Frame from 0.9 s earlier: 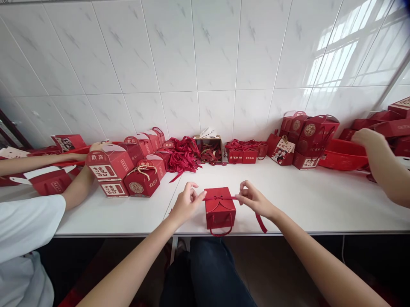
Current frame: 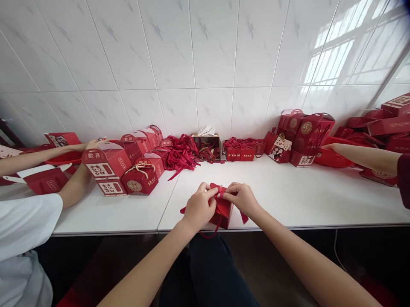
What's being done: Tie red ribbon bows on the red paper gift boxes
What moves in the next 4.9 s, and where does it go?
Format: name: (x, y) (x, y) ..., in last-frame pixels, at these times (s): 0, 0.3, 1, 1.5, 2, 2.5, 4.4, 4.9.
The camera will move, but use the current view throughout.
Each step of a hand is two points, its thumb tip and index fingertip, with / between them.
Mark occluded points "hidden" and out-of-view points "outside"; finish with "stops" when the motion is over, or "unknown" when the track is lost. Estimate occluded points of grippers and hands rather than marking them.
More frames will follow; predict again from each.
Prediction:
small red gift box with cord handle: (220, 210) (219, 209) (215, 207) (215, 208) (217, 206) (264, 173) (261, 153) (261, 153)
red satin ribbon: (220, 192) (219, 192) (217, 193) (215, 194) (216, 192) (262, 164) (261, 145) (261, 146)
left hand: (213, 196)/(221, 193) (212, 197)/(222, 192) (210, 193)/(204, 195) (208, 189)/(201, 197) (208, 191)/(203, 192) (222, 197)/(226, 182) unknown
right hand: (220, 193)/(222, 198) (223, 196)/(221, 198) (229, 195)/(233, 196) (230, 196)/(234, 200) (232, 195)/(233, 192) (262, 177)/(263, 169) (270, 144)/(264, 146) (274, 148)/(267, 149)

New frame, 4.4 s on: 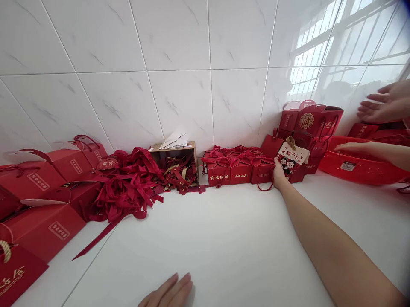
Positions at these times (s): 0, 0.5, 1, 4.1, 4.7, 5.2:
small red gift box with cord handle: (263, 171) (263, 172) (267, 185) stops
red satin ribbon: (261, 159) (262, 160) (266, 171) stops
red gift box with rounded flaps: (42, 232) (42, 232) (42, 232) outside outside outside
right hand: (274, 157)/(266, 159) (282, 162)/(270, 164) (289, 201)/(281, 200) unknown

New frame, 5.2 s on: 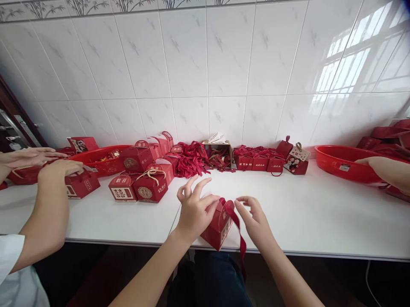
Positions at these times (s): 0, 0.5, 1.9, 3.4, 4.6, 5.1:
red satin ribbon: (235, 218) (239, 201) (211, 213) (228, 210) (223, 203) (223, 203)
left hand: (216, 197)/(220, 201) (207, 195)/(200, 184) (205, 202)/(204, 197) (202, 204)/(195, 220) (195, 233)/(188, 253) (197, 227)/(199, 218)
right hand: (235, 201)/(234, 203) (275, 164)/(271, 165) (209, 200)/(210, 206) (231, 203)/(241, 209) (251, 215)/(251, 211) (232, 210)/(226, 204)

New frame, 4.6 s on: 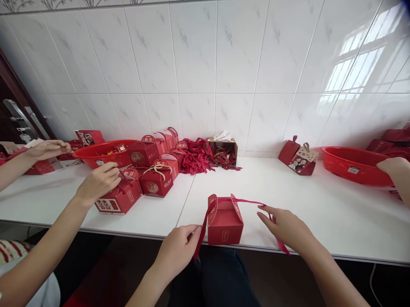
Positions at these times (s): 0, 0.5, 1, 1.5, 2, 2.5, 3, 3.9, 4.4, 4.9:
red satin ribbon: (231, 200) (230, 199) (230, 197) (225, 199) (227, 199) (228, 201) (219, 199) (227, 199) (230, 199) (226, 159)
left hand: (203, 227)/(196, 247) (205, 222)/(205, 214) (199, 213)/(200, 214) (202, 217)/(205, 211) (204, 215)/(208, 213) (212, 213)/(209, 204) (185, 201)/(185, 193) (194, 165)/(188, 164) (214, 148)/(212, 153) (231, 160)/(225, 170)
right hand: (259, 212)/(257, 209) (240, 207)/(233, 201) (245, 206)/(238, 201) (246, 209)/(237, 203) (261, 206)/(247, 203) (250, 208)/(238, 203) (264, 199)/(257, 198) (266, 166)/(264, 162) (247, 148)/(243, 146) (230, 161)/(225, 163)

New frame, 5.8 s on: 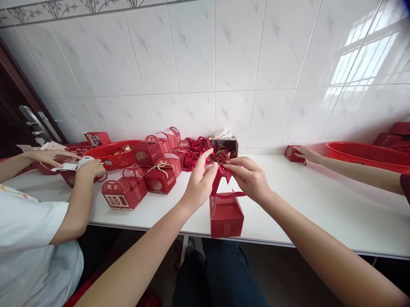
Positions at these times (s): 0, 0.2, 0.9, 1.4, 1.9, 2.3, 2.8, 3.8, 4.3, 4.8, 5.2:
red gift box with rounded flaps: (226, 216) (227, 215) (226, 215) (226, 215) (225, 215) (225, 216) (229, 229) (228, 221) (227, 218) stops
red satin ribbon: (222, 171) (221, 172) (226, 198) (223, 199) (223, 202) (225, 203) (229, 207) (227, 203) (227, 202) (224, 204) (224, 204)
left hand: (219, 164)/(215, 149) (216, 164)/(214, 151) (186, 207)/(186, 201) (219, 200)/(211, 196) (218, 203)/(205, 200) (208, 196)/(204, 201) (217, 206)/(220, 209) (227, 208)/(231, 207) (218, 203)/(214, 207) (216, 199)/(210, 206) (215, 198)/(208, 204)
right hand: (232, 169)/(221, 168) (232, 170)/(221, 168) (276, 200)/(274, 197) (234, 196)/(233, 186) (237, 200)/(245, 197) (249, 210)/(253, 220) (237, 199)/(237, 205) (231, 208)/(235, 206) (240, 204)/(244, 205) (243, 206)/(247, 207) (244, 206)/(248, 208)

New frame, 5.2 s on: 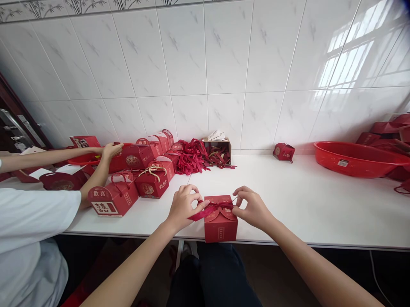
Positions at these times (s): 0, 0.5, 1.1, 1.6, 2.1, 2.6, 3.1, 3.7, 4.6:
red gift box with rounded flaps: (220, 220) (220, 220) (221, 220) (220, 220) (220, 220) (248, 208) (243, 152) stops
red satin ribbon: (216, 206) (216, 206) (217, 207) (217, 205) (217, 206) (247, 197) (243, 146) stops
left hand: (208, 201)/(201, 207) (206, 202)/(201, 207) (206, 202)/(201, 208) (193, 197)/(196, 192) (192, 215)/(197, 208) (193, 212)/(197, 205) (192, 213)/(197, 206) (193, 211)/(198, 204) (202, 180)/(204, 174)
right hand: (236, 208)/(239, 209) (237, 209)/(240, 210) (237, 209)/(240, 210) (242, 208)/(244, 210) (224, 237)/(233, 193) (247, 217)/(254, 190) (259, 197)/(262, 195) (246, 182)/(249, 177) (246, 183)/(247, 180)

